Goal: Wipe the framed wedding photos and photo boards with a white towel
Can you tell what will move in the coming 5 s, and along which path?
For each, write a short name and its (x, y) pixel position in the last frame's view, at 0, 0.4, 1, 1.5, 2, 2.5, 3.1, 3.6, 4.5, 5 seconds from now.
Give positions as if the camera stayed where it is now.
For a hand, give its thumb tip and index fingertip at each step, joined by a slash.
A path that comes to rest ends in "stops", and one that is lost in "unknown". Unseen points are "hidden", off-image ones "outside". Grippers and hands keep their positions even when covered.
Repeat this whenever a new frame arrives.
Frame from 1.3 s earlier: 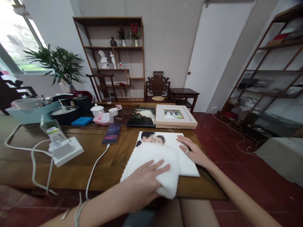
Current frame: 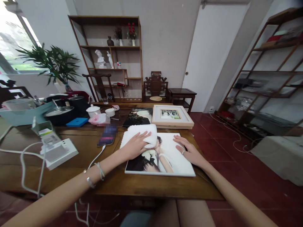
white folded towel: (140, 137) (134, 172) (140, 136) (154, 175) (151, 135) (157, 178) (155, 136) (161, 171) (160, 179) (142, 136)
left hand: (148, 149)/(150, 147) (146, 195)/(142, 195) (145, 146)/(150, 145) (164, 202)/(168, 193) (163, 143)/(164, 143) (172, 207)/(168, 204) (167, 142)/(166, 143) (176, 197)/(173, 192) (180, 214)/(176, 209) (152, 144)/(155, 143)
right hand: (176, 146)/(172, 141) (177, 146)/(172, 141) (177, 146)/(172, 141) (177, 146)/(172, 141) (177, 146)/(172, 141) (177, 147)/(172, 141) (177, 146)/(172, 140) (177, 146)/(172, 141) (186, 138)/(180, 132) (175, 149)/(173, 139)

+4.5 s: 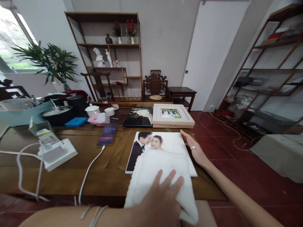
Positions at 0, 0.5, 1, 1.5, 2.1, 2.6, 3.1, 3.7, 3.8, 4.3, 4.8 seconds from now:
white folded towel: (161, 180) (142, 135) (143, 148) (142, 145) (147, 181) (147, 138) (156, 175) (156, 143) (160, 155) (160, 141) (173, 166)
left hand: (183, 215)/(178, 210) (153, 144)/(156, 143) (147, 163)/(155, 163) (145, 159)/(153, 156) (158, 211)/(158, 206) (160, 151)/(161, 146) (171, 203)/(168, 199) (172, 160)/(170, 155) (176, 178)/(172, 171) (177, 155)/(174, 151) (191, 190)/(188, 184)
right hand: (187, 138)/(180, 131) (176, 148)/(174, 138) (176, 148)/(174, 138) (176, 148)/(174, 138) (176, 148)/(174, 138) (176, 148)/(174, 138) (177, 148)/(174, 138) (178, 144)/(174, 138) (179, 145)/(174, 138) (180, 145)/(174, 137) (187, 138)/(181, 132)

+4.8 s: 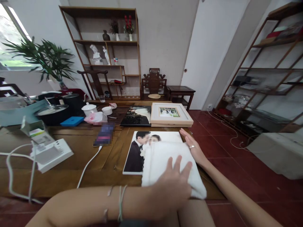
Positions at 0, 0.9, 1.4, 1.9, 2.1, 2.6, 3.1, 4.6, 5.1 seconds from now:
white folded towel: (171, 166) (157, 138) (155, 154) (150, 141) (153, 168) (143, 132) (148, 183) (139, 146) (145, 175)
left hand: (189, 190)/(186, 184) (173, 149)/(171, 147) (169, 175)/(168, 172) (158, 154)/(161, 155) (161, 190)/(163, 184) (152, 141)/(153, 142) (156, 206)/(159, 205) (145, 162)/(152, 158) (162, 193)/(158, 192)
right hand: (185, 137)/(179, 131) (178, 145)/(176, 133) (179, 145)/(176, 134) (178, 145)/(176, 134) (178, 145)/(176, 134) (178, 145)/(176, 134) (177, 145)/(176, 134) (176, 145)/(171, 140) (176, 145)/(171, 140)

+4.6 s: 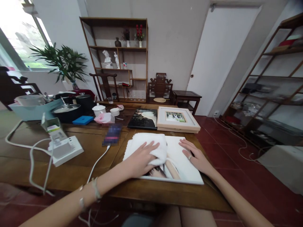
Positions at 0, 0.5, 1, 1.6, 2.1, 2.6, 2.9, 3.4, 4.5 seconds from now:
white folded towel: (146, 148) (152, 178) (153, 139) (162, 165) (163, 140) (177, 152) (178, 189) (156, 141) (162, 146)
left hand: (152, 165)/(158, 161) (169, 198)/(165, 196) (165, 151)/(168, 148) (177, 191)/(174, 183) (180, 151)/(176, 147) (194, 171)/(190, 165) (200, 220)/(195, 209) (170, 156)/(171, 152) (179, 162)/(176, 157)
right hand: (183, 150)/(178, 145) (183, 151)/(178, 144) (183, 150)/(178, 144) (183, 150)/(178, 145) (191, 144)/(186, 136) (198, 143)/(190, 134) (197, 143)/(183, 140) (183, 151)/(178, 144) (184, 150)/(179, 143)

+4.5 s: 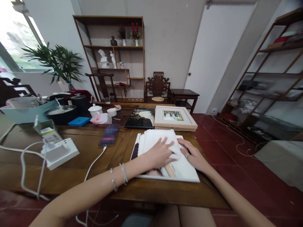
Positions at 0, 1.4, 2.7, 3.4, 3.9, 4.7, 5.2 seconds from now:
white folded towel: (159, 146) (150, 156) (141, 138) (142, 154) (147, 150) (148, 144) (150, 155)
left hand: (176, 161)/(173, 156) (161, 177)/(165, 175) (152, 148)/(155, 145) (152, 172)/(155, 171) (161, 170)/(160, 165) (163, 156)/(161, 155) (164, 172)/(165, 171)

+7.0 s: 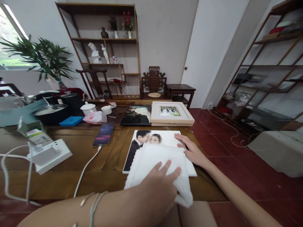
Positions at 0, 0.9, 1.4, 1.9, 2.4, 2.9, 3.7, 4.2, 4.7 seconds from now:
white folded towel: (159, 172) (158, 172) (154, 136) (162, 168) (162, 138) (171, 163) (134, 134) (139, 175) (140, 137)
left hand: (177, 202)/(172, 194) (174, 203)/(169, 198) (169, 149)/(169, 144) (178, 195)/(174, 185) (169, 148)/(174, 146) (186, 190)/(185, 182) (144, 143)/(147, 144) (148, 206)/(152, 199) (153, 148)/(156, 144)
right hand: (179, 145)/(173, 137) (179, 144)/(173, 137) (178, 144)/(173, 137) (179, 145)/(174, 136) (186, 137)/(183, 129) (189, 135)/(184, 129) (175, 148)/(173, 136) stops

